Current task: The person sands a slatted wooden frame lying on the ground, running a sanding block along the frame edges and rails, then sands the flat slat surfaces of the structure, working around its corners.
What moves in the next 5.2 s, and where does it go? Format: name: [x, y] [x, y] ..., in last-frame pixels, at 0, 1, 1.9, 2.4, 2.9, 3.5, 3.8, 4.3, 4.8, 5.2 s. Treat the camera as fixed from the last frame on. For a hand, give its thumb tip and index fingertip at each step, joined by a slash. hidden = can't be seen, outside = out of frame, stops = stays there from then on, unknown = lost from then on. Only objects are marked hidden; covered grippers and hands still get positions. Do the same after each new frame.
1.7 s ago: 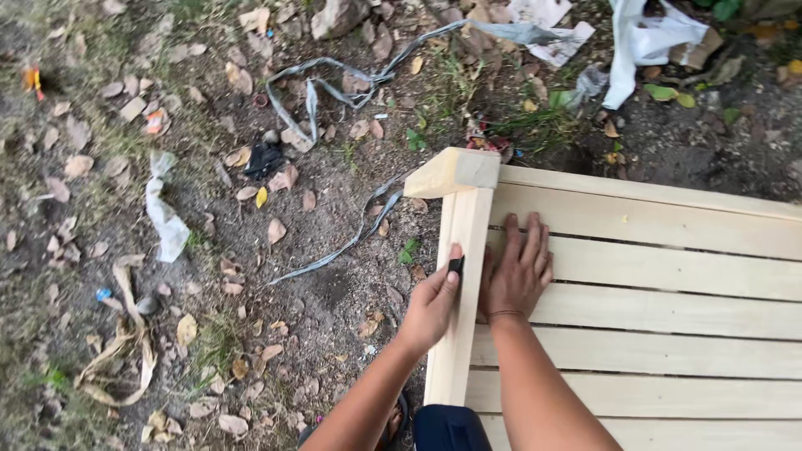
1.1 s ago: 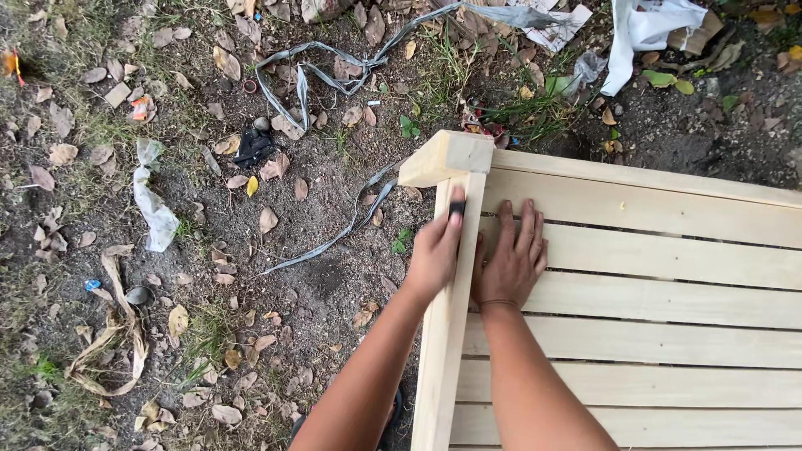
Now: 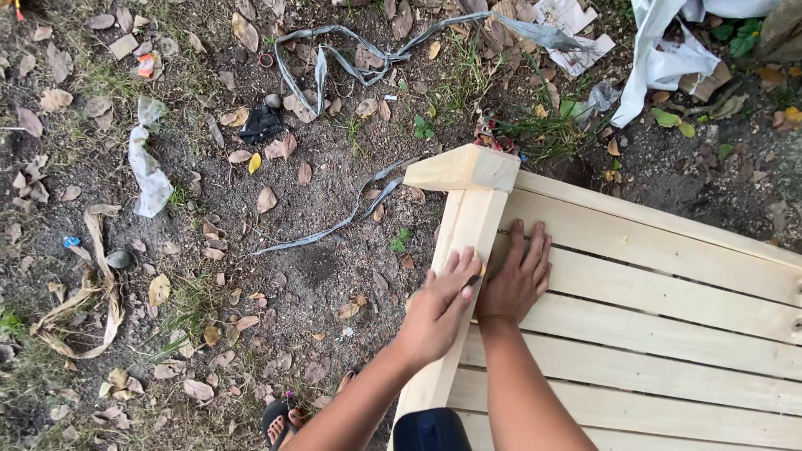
folded sandpaper piece, black with yellow backing: [471, 281] hidden [450, 298] [460, 258] [464, 256] [475, 236] [420, 340] [410, 353] [420, 315] [422, 300]
left hand: [468, 284]/[477, 251] [419, 384]/[424, 362] [447, 306]/[455, 282] [458, 272]/[465, 248] [464, 275]/[472, 248] [471, 255]/[481, 228] [422, 336]/[423, 312] [415, 351]/[419, 327] [423, 308]/[429, 294] [426, 296]/[436, 300]

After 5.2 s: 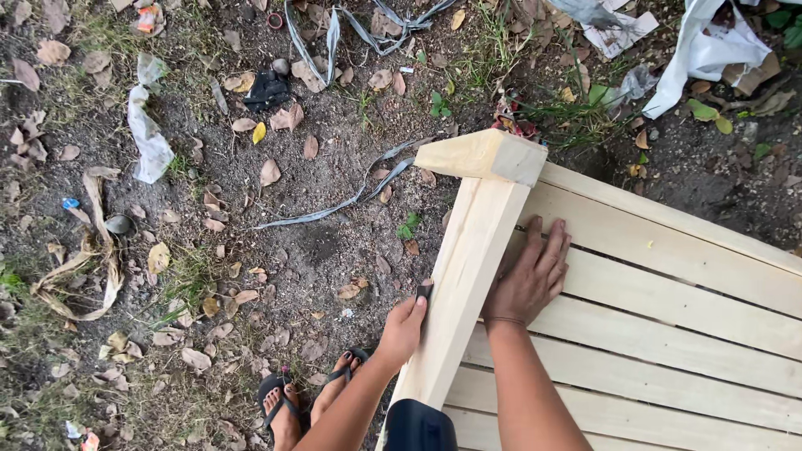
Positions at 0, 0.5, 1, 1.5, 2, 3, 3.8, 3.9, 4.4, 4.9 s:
folded sandpaper piece, black with yellow backing: [424, 292] [425, 277] [413, 310] [413, 319] [444, 266] [397, 401] [402, 370] [419, 316] [409, 354] [400, 390]
left hand: [428, 288]/[438, 292] [426, 282]/[432, 292] [419, 306]/[425, 322] [416, 310]/[428, 321] [446, 272]/[450, 253] [400, 408]/[408, 381] [407, 374]/[419, 366] [423, 324]/[432, 324] [413, 363]/[424, 356] [402, 394]/[420, 378]
right hand: [500, 246]/[539, 219] [501, 245]/[538, 218] [499, 247]/[537, 221] [501, 247]/[537, 221] [508, 245]/[541, 219] [460, 390]/[496, 366] [452, 405]/[482, 378] [451, 404]/[483, 378] [449, 395]/[480, 370] [451, 392]/[481, 367]

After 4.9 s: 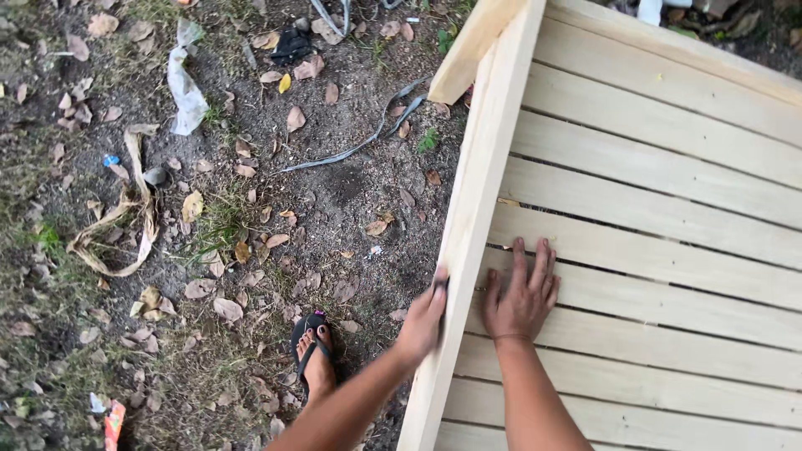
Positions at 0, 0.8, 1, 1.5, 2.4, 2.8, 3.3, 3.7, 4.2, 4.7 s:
folded sandpaper piece, black with yellow backing: [441, 284] [473, 147] [449, 248] [470, 191] [467, 205] [448, 278] [487, 110] [433, 293] [418, 362] [436, 303]
left hand: [443, 283]/[458, 275] [477, 140]/[478, 139] [452, 248]/[463, 236] [473, 197]/[480, 208] [468, 216]/[469, 230] [450, 281]/[456, 254] [493, 111]/[497, 116] [436, 289]/[446, 283] [419, 368]/[423, 345] [439, 308]/[445, 299]

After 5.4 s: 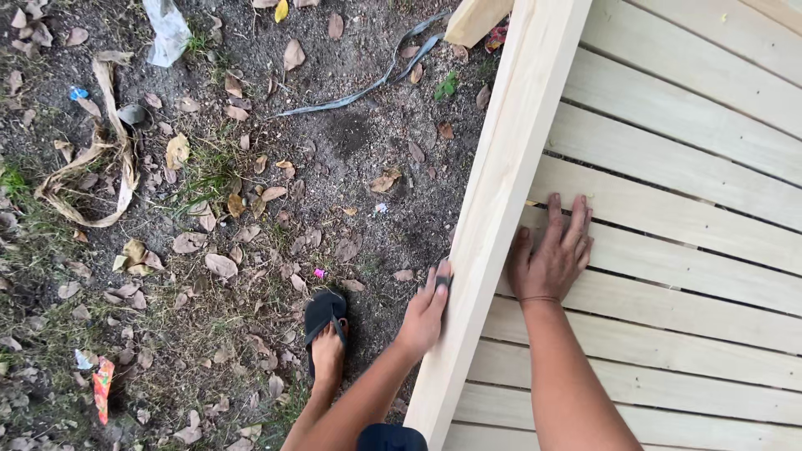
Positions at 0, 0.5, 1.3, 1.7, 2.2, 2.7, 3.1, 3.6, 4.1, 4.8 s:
folded sandpaper piece, black with yellow backing: [442, 281] [445, 264] [439, 302] [447, 314] [457, 313] [460, 309] [452, 317] [496, 164] [412, 417] [430, 375]
left hand: [443, 288]/[447, 264] [443, 276]/[445, 253] [441, 304]/[450, 289] [427, 300]/[431, 272] [457, 314]/[467, 285] [460, 307]/[470, 275] [457, 318]/[464, 287] [496, 170]/[496, 151] [345, 316]/[342, 305] [406, 344]/[404, 314]
right hand: [523, 226]/[555, 195] [521, 225]/[554, 194] [518, 227]/[551, 196] [520, 230]/[552, 198] [522, 229]/[554, 200] [521, 231]/[554, 202] [519, 232]/[551, 202] [517, 233]/[549, 202] [527, 232]/[560, 202] [490, 336]/[523, 312]

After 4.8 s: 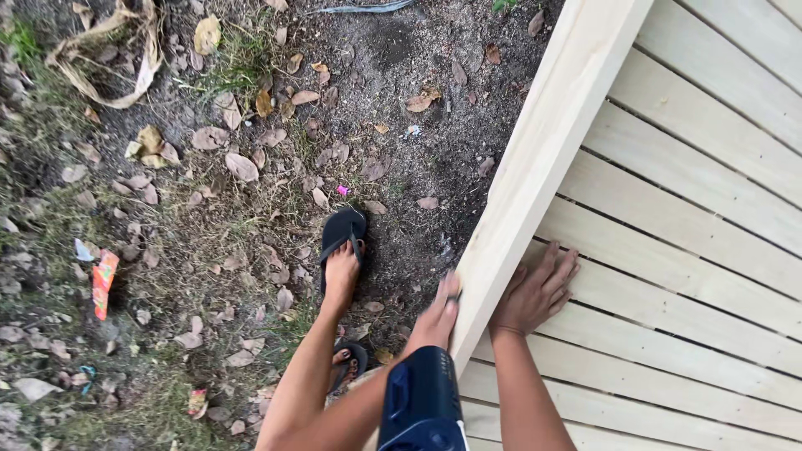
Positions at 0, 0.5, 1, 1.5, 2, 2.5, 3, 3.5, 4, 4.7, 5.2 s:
folded sandpaper piece, black with yellow backing: [452, 297] [470, 267] [480, 226] [490, 209] [486, 225] [478, 244] [467, 270] [478, 299] [491, 250] [461, 312] [460, 317]
left hand: [432, 264]/[431, 238] [455, 258]/[457, 233] [481, 230]/[486, 231] [487, 224]/[490, 217] [484, 237]/[487, 218] [476, 254]/[480, 231] [466, 277]/[471, 251] [474, 311]/[481, 281] [489, 261]/[497, 232] [458, 316]/[470, 284] [458, 332]/[457, 295]
right hand: [521, 261]/[555, 243] [526, 255]/[564, 240] [528, 258]/[565, 242] [520, 256]/[565, 243] [524, 258]/[562, 242] [525, 258]/[562, 244] [519, 260]/[557, 246] [519, 263]/[553, 247] [512, 268]/[547, 250] [514, 264]/[547, 240] [423, 387]/[449, 365]

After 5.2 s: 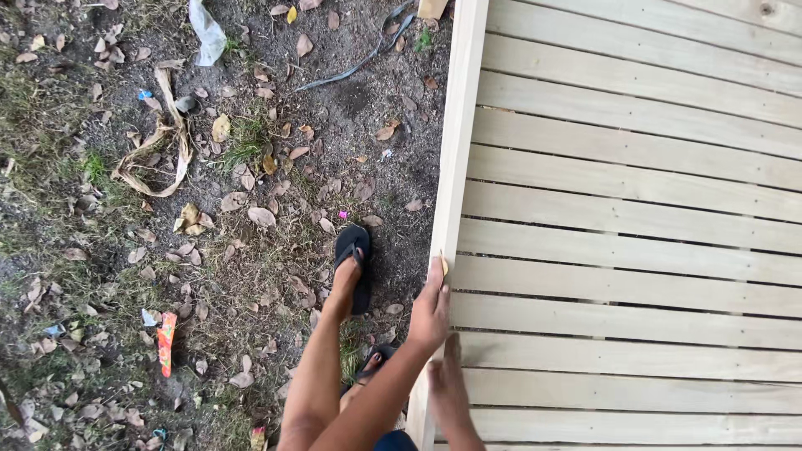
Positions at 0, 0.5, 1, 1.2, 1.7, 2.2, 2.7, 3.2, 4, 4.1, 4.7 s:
folded sandpaper piece, black with yellow backing: [444, 276] [432, 342] [405, 386] [423, 313] [446, 397] [451, 393] [478, 313] [479, 259] [460, 293] [469, 246] [461, 290]
left hand: [445, 288]/[437, 259] [436, 348]/[436, 350] [396, 350]/[398, 345] [367, 345]/[369, 333] [360, 356]/[369, 348] [346, 350]/[350, 341] [351, 347]/[355, 338] [346, 345]/[350, 335] [330, 350]/[332, 339] stops
right hand: [438, 357]/[458, 335] [443, 348]/[457, 331] [410, 356]/[413, 340] [430, 307]/[430, 303] [442, 422]/[439, 399] [449, 406]/[442, 382] [480, 354]/[479, 332] [491, 296]/[476, 289] [455, 321]/[460, 307] [465, 295]/[465, 278] [456, 318]/[457, 306]

